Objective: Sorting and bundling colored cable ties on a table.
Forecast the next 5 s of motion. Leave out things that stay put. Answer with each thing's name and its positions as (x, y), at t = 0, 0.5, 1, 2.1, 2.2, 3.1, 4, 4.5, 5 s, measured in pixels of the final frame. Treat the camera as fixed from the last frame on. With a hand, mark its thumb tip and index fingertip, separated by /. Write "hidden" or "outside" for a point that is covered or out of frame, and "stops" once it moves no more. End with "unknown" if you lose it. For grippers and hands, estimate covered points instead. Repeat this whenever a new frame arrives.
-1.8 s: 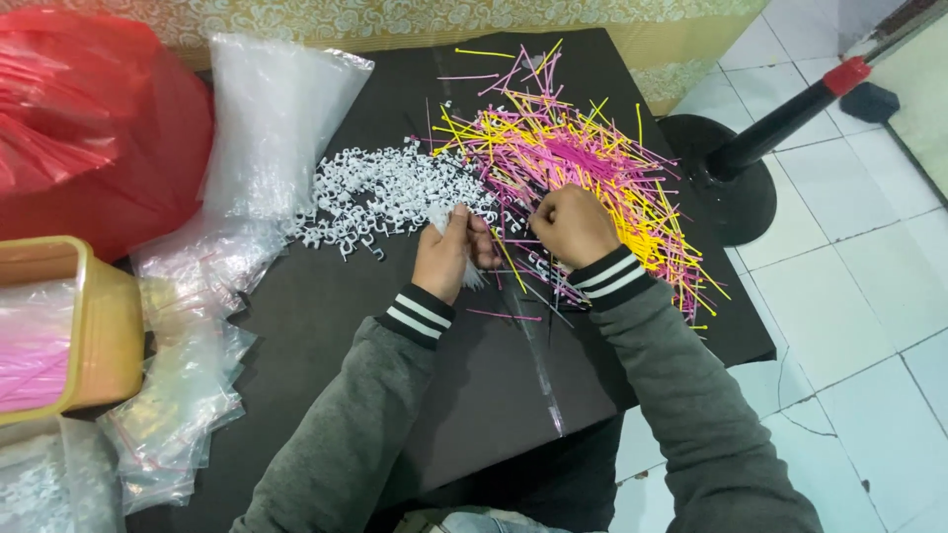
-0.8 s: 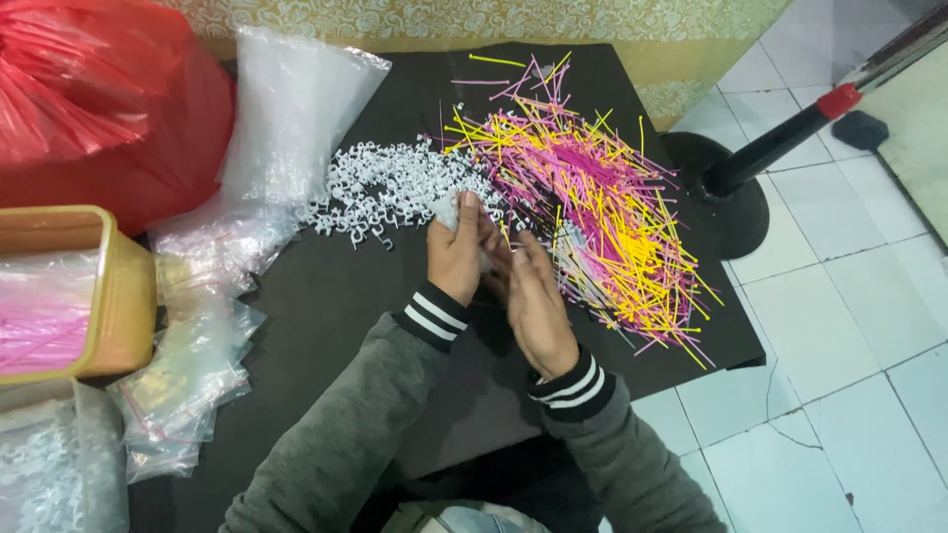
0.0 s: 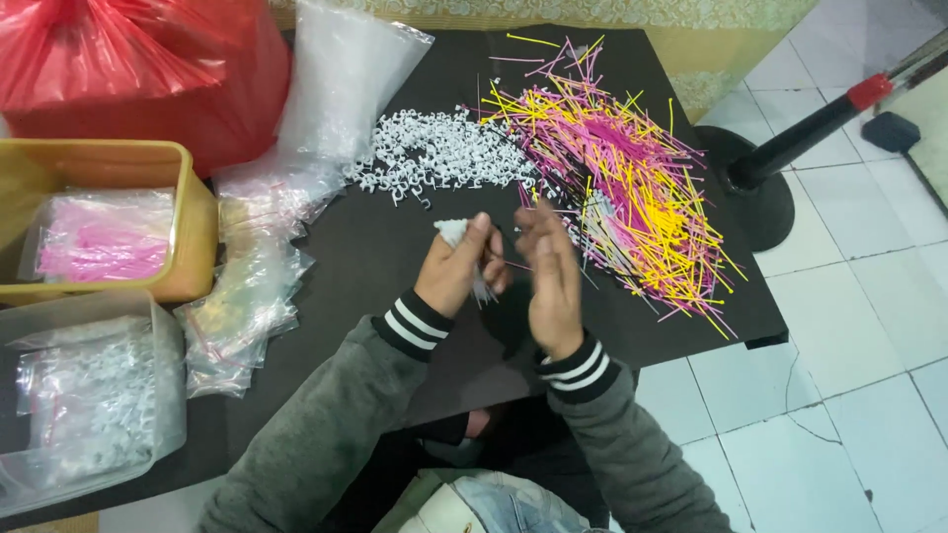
large bundle of white cable ties: (468, 259) (462, 268) (460, 274) (440, 294) (439, 293) (439, 289) (447, 284) (470, 276) (470, 276)
left hand: (485, 209)/(507, 251) (485, 228)/(514, 255) (462, 242)/(453, 244) (443, 338)/(421, 286) (443, 337)/(427, 286) (452, 338)/(463, 300) (460, 329)/(459, 289) (472, 311)/(471, 285) (543, 257)/(542, 236)
right hand: (546, 243)/(540, 205) (461, 275)/(454, 291) (461, 279)/(458, 306) (477, 273)/(472, 253) (471, 290)/(469, 262) (479, 289)/(463, 279) (523, 288)/(516, 273) (529, 285)/(527, 264) (604, 256)/(607, 247)

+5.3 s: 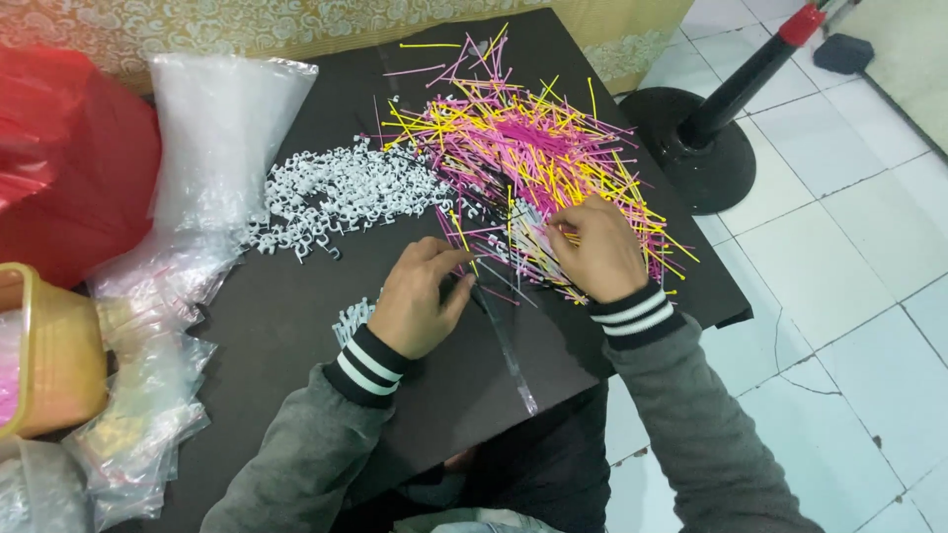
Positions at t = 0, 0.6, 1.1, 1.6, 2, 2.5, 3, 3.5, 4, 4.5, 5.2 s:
small bunch of white cable ties: hidden hidden hidden hidden hidden hidden (450, 85) (448, 92) (425, 106) (475, 146) (430, 160)
left hand: (468, 278)/(471, 258) (377, 223)/(389, 218) (369, 220)/(382, 216) (427, 186)/(448, 197) (435, 135)/(459, 137) (420, 132)/(437, 136) (445, 79)/(456, 73) (453, 95)/(461, 105) (421, 107)/(437, 127) (477, 118)/(492, 128) (428, 156)/(441, 165)
right hand: (549, 233)/(552, 225) (484, 140)/(483, 138) (477, 127)/(478, 123) (499, 113)/(498, 110) (478, 168)/(479, 158) (490, 114)/(490, 115) (502, 99)/(496, 96) (504, 59)/(504, 69) (480, 85)/(484, 89) (496, 99)/(492, 97) (519, 68)/(521, 65)

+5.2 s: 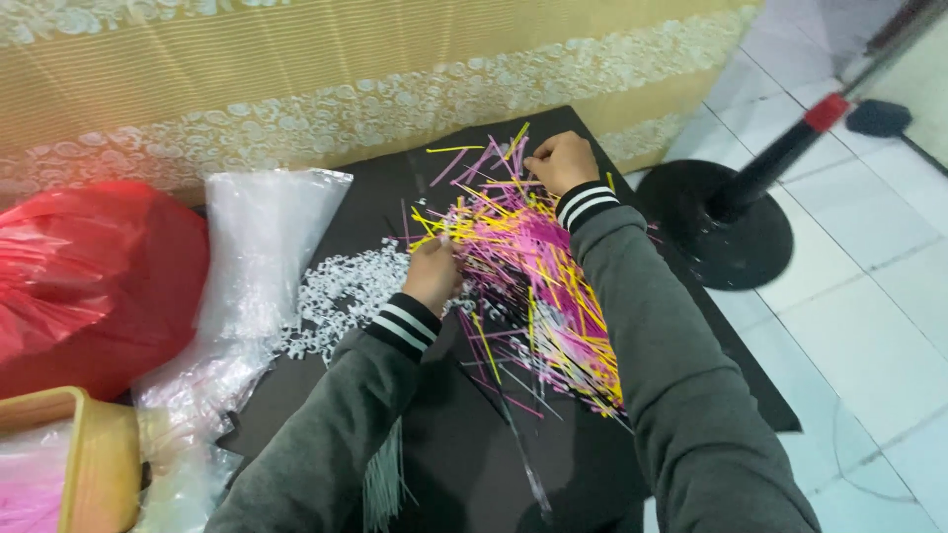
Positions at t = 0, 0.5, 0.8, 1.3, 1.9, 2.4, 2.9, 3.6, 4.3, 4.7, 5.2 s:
small bunch of white cable ties: (447, 247) (445, 227) (444, 221) (510, 250) (490, 254) (434, 287) (429, 299) (434, 300) (464, 256) (444, 257) (482, 258)
left hand: (446, 244)/(458, 251) (444, 233)/(463, 243) (442, 227)/(461, 239) (507, 260)/(524, 271) (493, 264)/(519, 271) (448, 262)/(466, 269) (453, 285)/(458, 290) (442, 283)/(463, 287) (484, 265)/(491, 268) (468, 259)/(475, 266) (485, 261)/(501, 271)
right hand: (532, 160)/(534, 156) (535, 187)/(540, 179) (538, 172)/(535, 175) (528, 239)/(519, 204) (494, 222)/(475, 215) (576, 245)/(569, 234) (509, 262)/(512, 256) (544, 219)/(542, 216) (526, 251)/(521, 246) (515, 246)/(512, 223) (498, 252)/(487, 233)

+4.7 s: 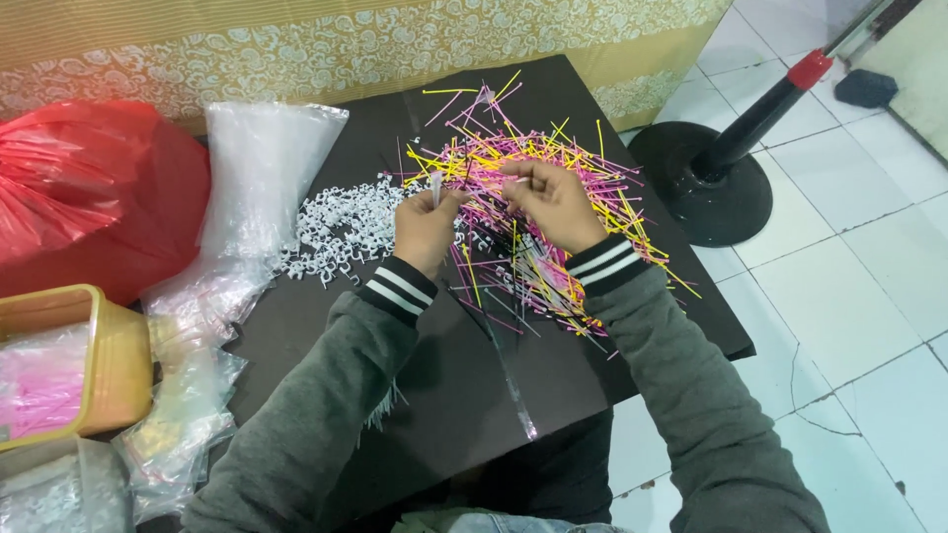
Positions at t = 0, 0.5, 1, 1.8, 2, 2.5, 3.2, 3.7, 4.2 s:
small bunch of white cable ties: (436, 194) (472, 197) (430, 210) (433, 200) (443, 196) (451, 221) (474, 214) (565, 172) (598, 175)
left hand: (459, 197)/(466, 204) (475, 202)/(490, 213) (432, 213)/(449, 213) (444, 205)/(454, 208) (452, 203)/(463, 206) (462, 205)/(476, 208) (484, 210)/(492, 221) (571, 181)/(570, 190) (592, 181)/(587, 177)
right hand: (504, 184)/(502, 163) (488, 190)/(478, 171) (497, 194)/(500, 185) (510, 187)/(512, 188) (514, 187)/(516, 186) (485, 201)/(485, 190) (513, 212)/(503, 187) (638, 188)/(634, 180) (621, 189)/(614, 182)

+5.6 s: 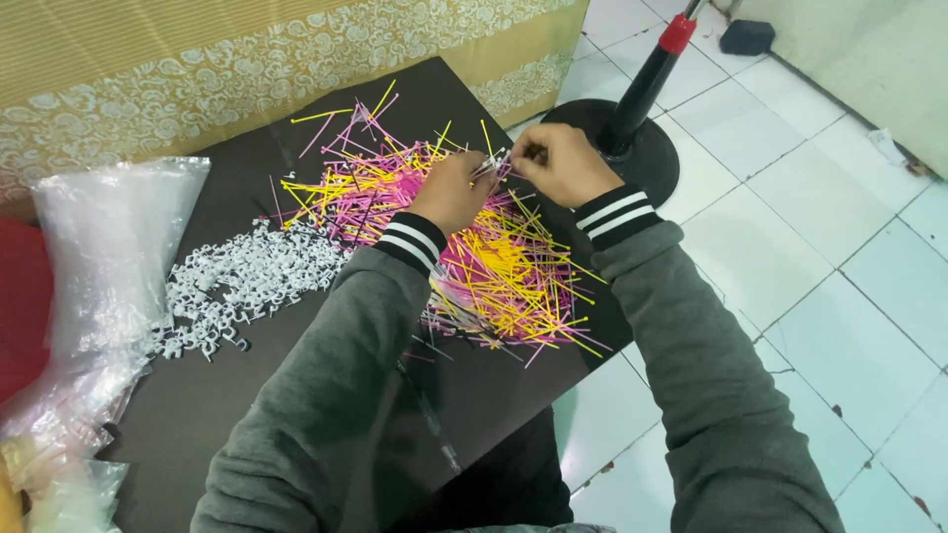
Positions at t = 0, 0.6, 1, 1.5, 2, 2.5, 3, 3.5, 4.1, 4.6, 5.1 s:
small bunch of white cable ties: (487, 167) (484, 180) (465, 187) (452, 194) (453, 185) (440, 171) (406, 206) (280, 278) (285, 386) (303, 414) hidden
left hand: (488, 175)/(493, 175) (490, 188)/(509, 206) (471, 185)/(488, 203) (459, 202)/(474, 207) (482, 199)/(479, 191) (466, 188)/(463, 187) (425, 205)/(427, 216) (281, 248)/(314, 254) (280, 379)/(301, 359) (313, 482)/(233, 448) (344, 462)/(234, 423)
right hand: (516, 161)/(514, 160) (499, 163)/(490, 162) (537, 189)/(533, 184) (520, 206)/(520, 207) (502, 196)/(502, 193) (475, 194)/(471, 190) (429, 240)/(415, 235) (297, 285)/(285, 216) (286, 405)/(283, 433) (310, 415)/(331, 412) (303, 387)/(302, 364)

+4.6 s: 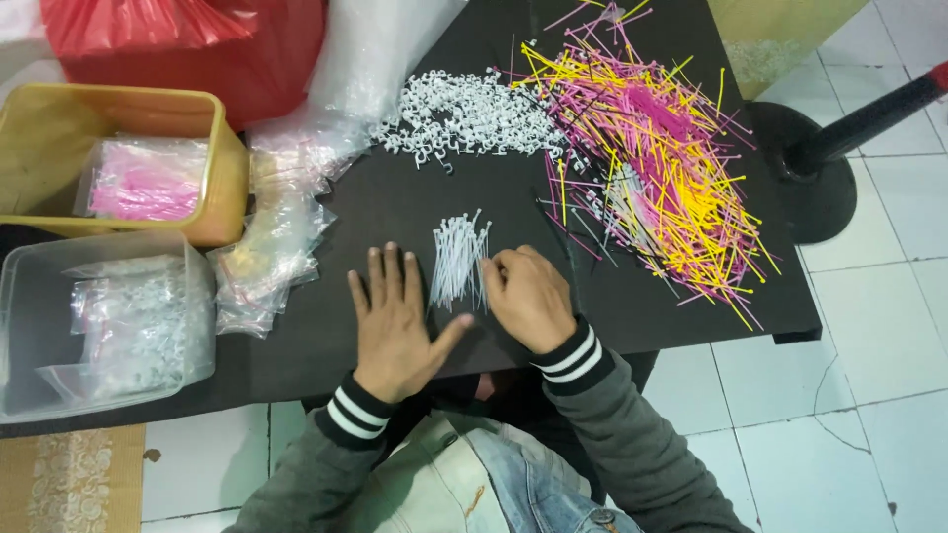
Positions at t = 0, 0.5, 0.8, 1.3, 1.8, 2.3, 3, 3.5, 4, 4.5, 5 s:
small clear plastic bag: hidden hidden hidden hidden hidden hidden hidden hidden (349, 77) (452, 107) (446, 110)
left hand: (475, 316)/(411, 259) (504, 314)/(421, 239) (498, 297)/(433, 235) (496, 345)/(442, 252) (482, 329)/(410, 209) (486, 303)/(430, 208) (437, 218)/(406, 172) (346, 90)/(352, 89) (334, 67)/(340, 74) (472, 157)/(471, 159) (455, 166)/(457, 157)
right hand: (488, 263)/(494, 272) (494, 237)/(492, 219) (474, 221)/(462, 212) (486, 266)/(476, 249) (488, 218)/(479, 192) (478, 235)/(460, 169) (503, 173)/(506, 114) (504, 144)/(499, 112) (478, 152)/(467, 149) (498, 149)/(512, 109) (485, 154)/(476, 136)

